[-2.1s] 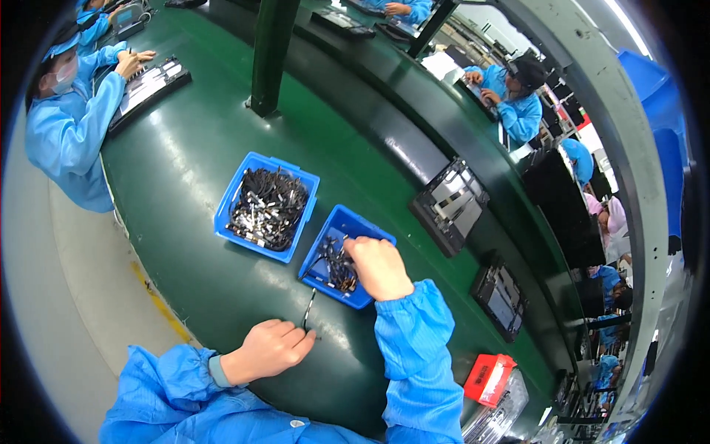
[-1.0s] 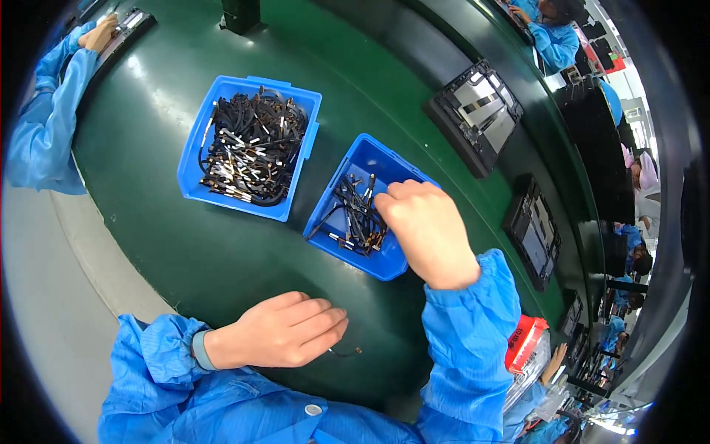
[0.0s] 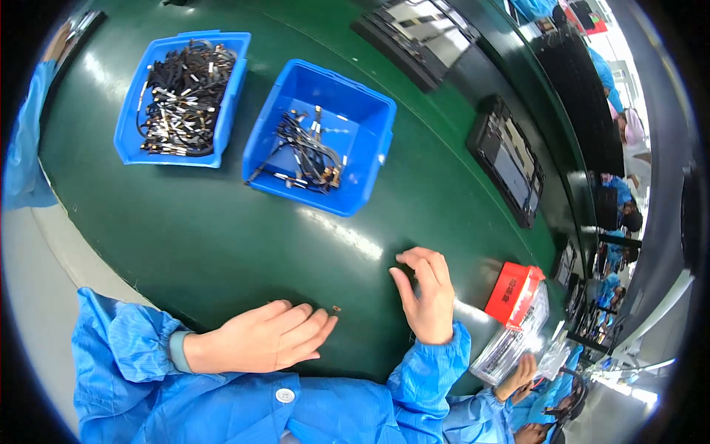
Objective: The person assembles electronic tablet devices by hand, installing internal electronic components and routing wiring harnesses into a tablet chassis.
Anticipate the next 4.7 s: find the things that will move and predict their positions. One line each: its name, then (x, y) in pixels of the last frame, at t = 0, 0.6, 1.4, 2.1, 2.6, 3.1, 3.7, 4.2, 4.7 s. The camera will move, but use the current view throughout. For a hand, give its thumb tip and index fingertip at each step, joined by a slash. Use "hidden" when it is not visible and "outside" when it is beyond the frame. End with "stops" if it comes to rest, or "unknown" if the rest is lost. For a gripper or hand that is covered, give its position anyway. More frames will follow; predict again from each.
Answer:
thin black flex cable: (331, 312) (353, 295) hidden hidden (372, 319) (407, 321) (397, 347) hidden hidden
left hand: (315, 351)/(333, 320) (337, 354)/(352, 309) (346, 360)/(357, 306) (339, 350)/(349, 299) (345, 326)/(365, 301) (368, 346)/(390, 326) (380, 371)/(388, 355) (398, 261)/(397, 260) (429, 53)/(431, 58)
right hand: (402, 269)/(405, 258) (394, 272)/(402, 264) (371, 305)/(373, 290) (362, 295)/(367, 278) (396, 322)/(404, 316) (398, 342)/(418, 334) (389, 357)/(404, 354) (527, 314)/(531, 312) (501, 189)/(524, 176)

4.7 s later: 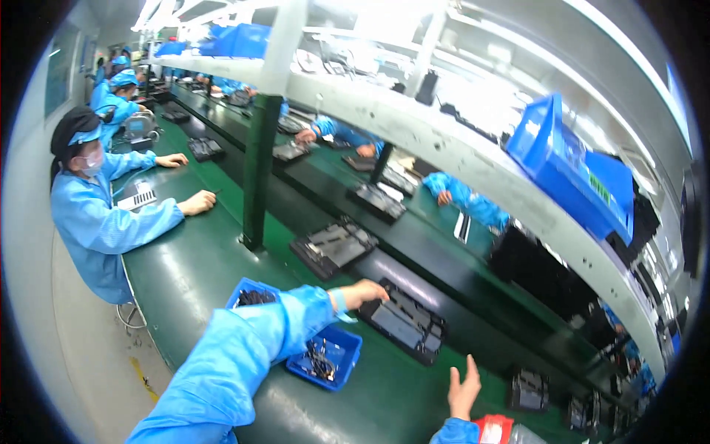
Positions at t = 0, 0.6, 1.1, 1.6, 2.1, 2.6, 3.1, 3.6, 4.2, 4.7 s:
open black tablet chassis: (404, 320) (416, 365) (358, 411) stops
thin black flex cable: hidden hidden (322, 408) (339, 402) (338, 400) (340, 401) (346, 397) stops
left hand: (387, 298)/(389, 301) (390, 290)/(389, 305) (309, 411)/(318, 409) (309, 409)/(317, 403) (311, 404)/(325, 396) (311, 403)/(324, 399) (323, 412)/(329, 409) (326, 412)/(331, 409) stops
right hand: (454, 372)/(470, 356) (465, 358)/(469, 340) (366, 407)/(368, 388) (350, 401)/(349, 395) (347, 401)/(347, 394) (352, 398)/(359, 390) (356, 396)/(359, 392) (355, 393)/(358, 388) (356, 392)/(361, 387) (359, 407)/(361, 389)

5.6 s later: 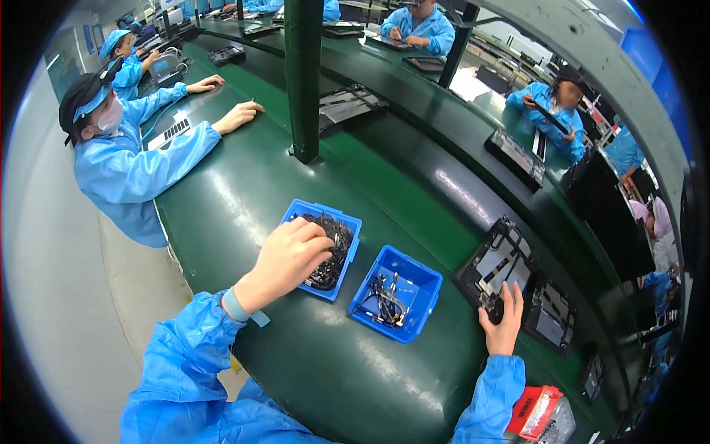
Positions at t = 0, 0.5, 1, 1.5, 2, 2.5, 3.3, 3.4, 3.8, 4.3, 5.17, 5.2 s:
open black tablet chassis: (496, 266) (492, 218) stops
thin black flex cable: hidden hidden hidden hidden hidden hidden (289, 237) (318, 274) (431, 387) (449, 400) (460, 422) (465, 419)
left hand: (326, 256)/(327, 248) (312, 227)/(312, 221) (316, 227)/(315, 221) (294, 249)/(283, 241) (284, 230)/(281, 229) (307, 237)/(298, 234) (287, 235)/(285, 238) (314, 269)/(316, 272) (397, 370)/(407, 376) (414, 419)/(434, 409) (428, 434)/(452, 422) (428, 434)/(452, 423)
right hand: (482, 312)/(505, 285) (492, 296)/(500, 275) (469, 350)/(470, 337) (451, 373)/(449, 364) (448, 378)/(447, 372) (431, 385)/(429, 377) (413, 397)/(411, 387) (397, 394)/(393, 380) (439, 383)/(434, 378) (455, 406)/(478, 387) (451, 430)/(461, 421) (453, 431)/(462, 422)

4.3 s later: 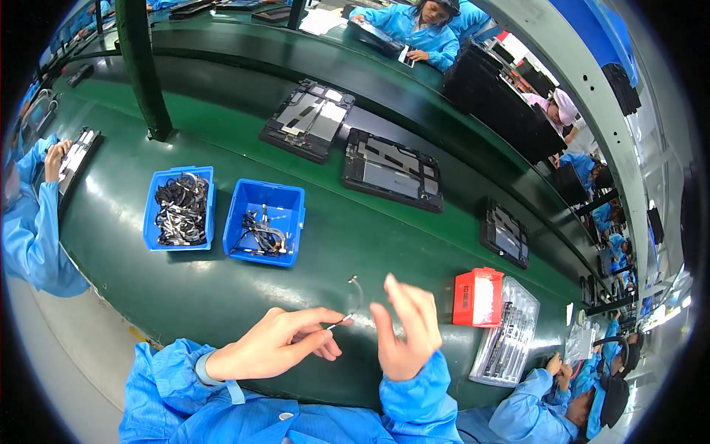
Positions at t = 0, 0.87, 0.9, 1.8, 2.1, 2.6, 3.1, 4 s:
open black tablet chassis: (393, 170) (393, 170) (393, 170) (393, 170) (393, 170) (391, 157) (394, 292) (378, 310)
thin black flex cable: (355, 309) (377, 328) (381, 324) hidden hidden hidden (345, 268) (352, 317)
left hand: (327, 339)/(345, 324) (348, 351)/(368, 331) (348, 352)/(368, 332) (337, 195)/(341, 206) (341, 144)/(343, 152) (372, 145)/(373, 154) (314, 285)/(326, 280) (334, 341)/(327, 336)
right hand: (363, 313)/(373, 284) (372, 340)/(375, 327) (375, 341)/(378, 328) (504, 292)/(509, 287) (485, 274)/(492, 261) (429, 171)/(447, 170) (435, 241)/(436, 209) (360, 307)/(360, 300)

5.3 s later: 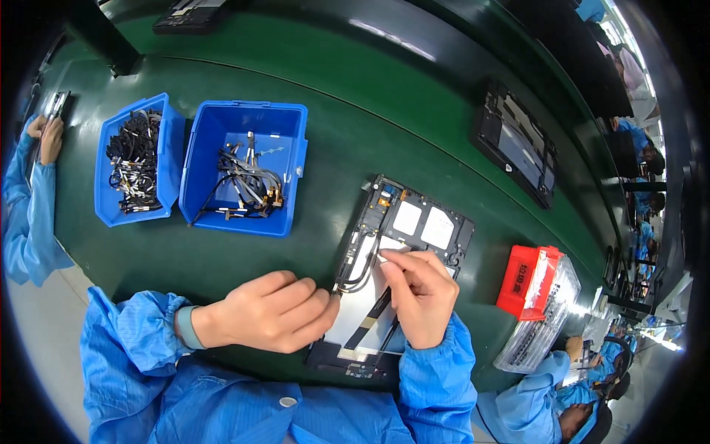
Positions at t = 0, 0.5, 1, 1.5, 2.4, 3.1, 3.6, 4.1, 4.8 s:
open black tablet chassis: (390, 277) (390, 277) (390, 277) (390, 277) (392, 284) (334, 17) outside stops
open black tablet chassis: (518, 142) (518, 142) (518, 142) (518, 142) (518, 142) (518, 142) (466, 93) (437, 176) (387, 212)
thin black flex cable: (361, 282) (365, 273) (369, 265) (368, 265) (360, 269) hidden hidden hidden hidden
left hand: (317, 313)/(328, 300) (340, 317)/(340, 304) (354, 328)/(341, 312) (354, 330)/(344, 312) (326, 338)/(322, 277) (225, 267)/(241, 232) (402, 81)/(378, 62) (399, 390)/(384, 368) (122, 171)/(115, 168)
right hand: (380, 271)/(387, 253) (380, 260)/(382, 250) (379, 255)/(385, 246) (380, 251)/(386, 243) (430, 307)/(456, 273) (368, 12)/outside (499, 143)/(518, 145) (505, 150)/(509, 119) (461, 179)/(457, 162)

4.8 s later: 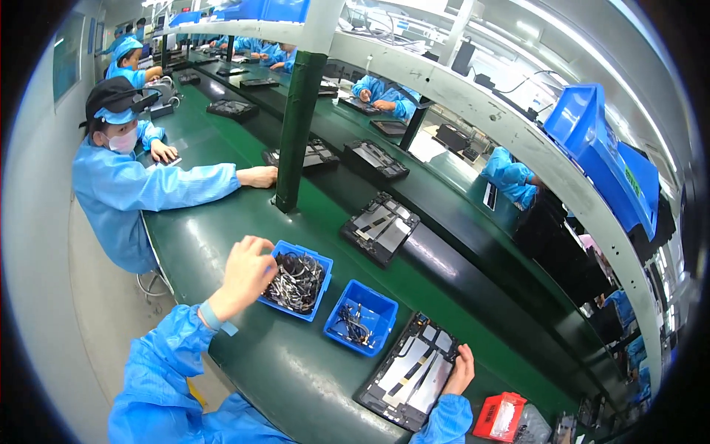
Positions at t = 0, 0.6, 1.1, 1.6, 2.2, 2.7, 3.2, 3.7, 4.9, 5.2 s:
thin black flex cable: hidden (270, 288) (376, 355) (408, 416) (408, 422) (408, 427) (408, 434) (407, 421) (402, 362) (398, 364)
blue bin with a few cables: (362, 317) (362, 317) (362, 317) (362, 317) (362, 317) (362, 317) (362, 317) (362, 317) (356, 307) (353, 301)
left hand: (273, 274)/(271, 269) (257, 291)/(258, 287) (378, 373)/(379, 372) (381, 409)/(394, 405) (394, 427)/(411, 421) (401, 434)/(413, 425) (400, 442)/(408, 432) (397, 429)/(402, 425) (367, 356)/(375, 349) (373, 363)/(382, 356)
right hand: (457, 359)/(457, 349) (451, 389)/(457, 379) (374, 410)/(382, 393) (429, 413)/(428, 408) (407, 427)/(421, 414) (402, 431)/(419, 420) (405, 434)/(418, 425) (507, 427)/(511, 424) (409, 361)/(408, 356) (406, 362)/(405, 357)

